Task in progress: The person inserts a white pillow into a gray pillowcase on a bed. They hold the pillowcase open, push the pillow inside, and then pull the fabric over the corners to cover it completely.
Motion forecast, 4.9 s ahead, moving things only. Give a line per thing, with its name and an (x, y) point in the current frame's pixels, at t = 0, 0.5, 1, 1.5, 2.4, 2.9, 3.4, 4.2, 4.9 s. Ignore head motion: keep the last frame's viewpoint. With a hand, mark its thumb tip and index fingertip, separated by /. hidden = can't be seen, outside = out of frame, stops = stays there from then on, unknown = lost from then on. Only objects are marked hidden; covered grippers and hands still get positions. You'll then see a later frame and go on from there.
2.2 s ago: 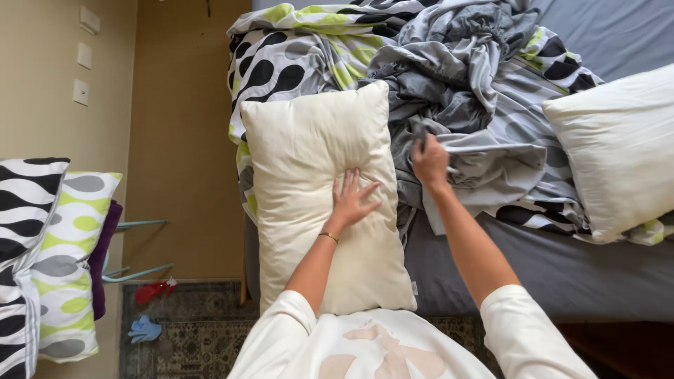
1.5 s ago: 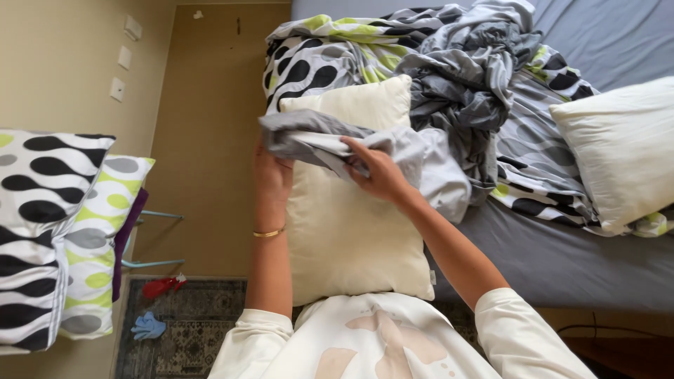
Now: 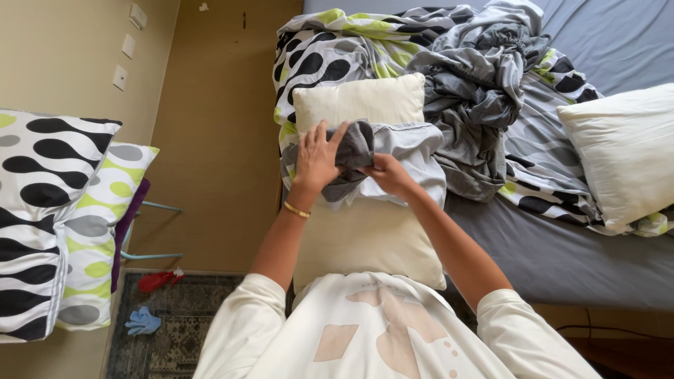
gray pillowcase: (371, 163) (370, 152) (376, 134) (366, 168) (368, 110) (354, 143) (366, 140) (358, 160) (347, 176)
left hand: (341, 163)/(345, 122) (331, 126)/(338, 134) (319, 105)/(337, 104) (322, 145)/(313, 138) (276, 85)/(282, 89) (312, 158)/(305, 149) (338, 138)/(340, 140) (274, 137)/(274, 142) (339, 167)/(321, 148)
right hand: (360, 169)/(356, 166) (368, 153)/(392, 151) (455, 107)/(449, 99) (405, 130)/(409, 128) (447, 107)/(445, 106) (400, 157)/(406, 149) (365, 165)/(377, 165) (461, 137)/(459, 137) (386, 156)/(390, 151)

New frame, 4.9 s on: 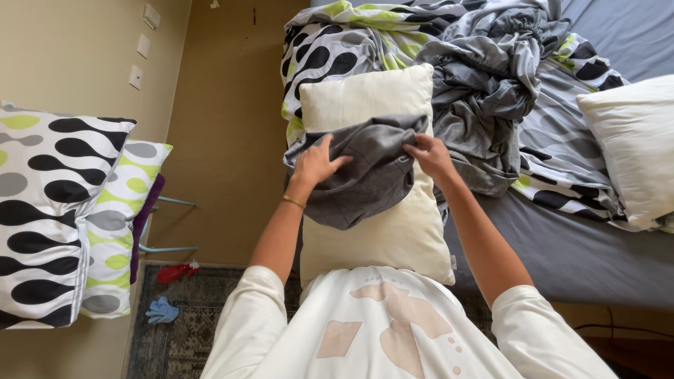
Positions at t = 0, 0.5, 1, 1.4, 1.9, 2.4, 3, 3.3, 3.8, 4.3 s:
gray pillowcase: (358, 168) (383, 81) (367, 140) (367, 148) (367, 152) (367, 151) (367, 152) (366, 152) (366, 152) (361, 154)
left hand: (350, 159)/(333, 140) (289, 24)/(299, 36) (281, 131)/(277, 133) (359, 157)/(356, 153) (356, 144)/(357, 147) (326, 132)/(324, 124) (346, 144)/(345, 140) (360, 144)/(362, 143) (373, 151)/(377, 153) (376, 149)/(359, 149)
right hand: (399, 149)/(402, 143) (497, 41)/(491, 42) (446, 159)/(447, 160) (387, 177)/(402, 173) (386, 171)/(394, 155) (397, 183)/(403, 180) (389, 185)/(394, 180) (406, 167)/(405, 159) (385, 166)/(383, 162) (412, 130)/(413, 127)

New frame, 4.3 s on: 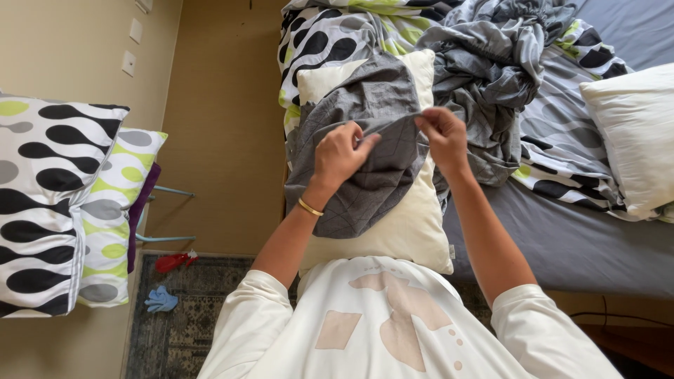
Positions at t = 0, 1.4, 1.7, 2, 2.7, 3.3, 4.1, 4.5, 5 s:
gray pillowcase: (361, 144) (371, 137) (368, 138) (374, 139) (376, 136) (374, 132) (379, 138) (377, 132) (372, 134)
left hand: (376, 139)/(359, 139) (340, 152)/(334, 160) (357, 151)/(353, 163) (352, 139)/(349, 153) (364, 144)/(358, 156) (352, 142)/(352, 149) (348, 136)/(350, 138) (367, 173)/(350, 177) (351, 152)/(358, 149)
right hand: (414, 119)/(415, 116) (357, 178)/(361, 177) (355, 169)/(362, 159) (364, 166)/(378, 168) (377, 159)/(376, 161) (395, 144)/(393, 143) (386, 196)/(385, 197) (384, 177)/(382, 172) (369, 164)/(371, 164)

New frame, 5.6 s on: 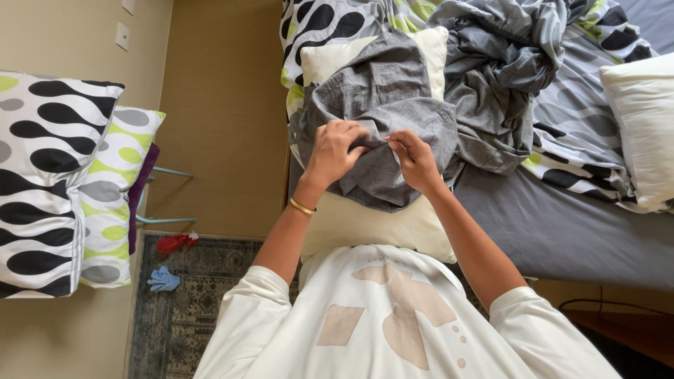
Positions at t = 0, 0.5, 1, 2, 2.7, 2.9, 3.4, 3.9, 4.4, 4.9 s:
gray pillowcase: (377, 123) (377, 123) (378, 121) (380, 123) (372, 124) (366, 122) (367, 112) outside outside outside
left hand: (367, 151)/(369, 135) (370, 131)/(371, 142) (370, 133)/(368, 136) (368, 141)/(363, 139) (318, 134)/(324, 129) (283, 130)/(293, 128) (261, 133)/(260, 123) outside (334, 53)/(317, 39) (325, 1)/(330, 13)
right hand: (392, 143)/(389, 141) (384, 149)/(380, 150) (383, 155)/(378, 158) (383, 148)/(381, 147) (439, 119)/(436, 111) (442, 115)/(451, 100) (493, 100)/(482, 95) unknown

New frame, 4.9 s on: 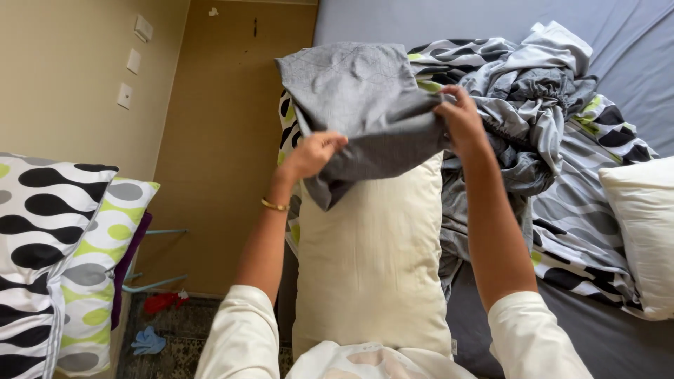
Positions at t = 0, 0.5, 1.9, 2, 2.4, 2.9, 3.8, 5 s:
gray pillowcase: (360, 116) (350, 111) (371, 187) (369, 188) (367, 180) (370, 165) (363, 176) outside
left hand: (339, 140)/(344, 148) (335, 180)/(310, 154) (357, 210)/(346, 215) (355, 215)/(345, 217) (346, 214)/(344, 201) (303, 205)/(302, 204) (288, 208)/(285, 205) outside
right hand: (432, 112)/(436, 92) (385, 182)/(387, 146) (361, 214)/(358, 192) (364, 217)/(355, 199) (405, 184)/(402, 170) (432, 212)/(437, 199) (470, 197)/(470, 188) unknown

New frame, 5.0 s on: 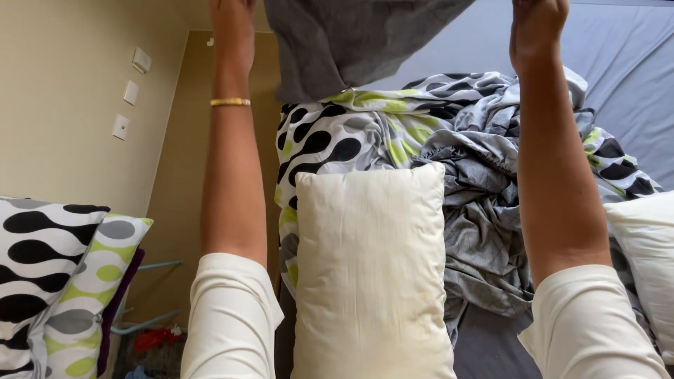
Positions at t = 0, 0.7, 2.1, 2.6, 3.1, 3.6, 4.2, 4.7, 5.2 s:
gray pillowcase: (353, 37) (368, 110) (371, 117) (372, 117) (376, 118) (369, 115) (376, 122) stops
left hand: (246, 20)/outside (295, 173)/(291, 172) (423, 198)/(412, 203) (421, 196)/(411, 201) (422, 205)/(408, 211) (418, 193)/(407, 199) (416, 191)/(407, 197) (410, 180)/(409, 165) (414, 174)/(413, 165)

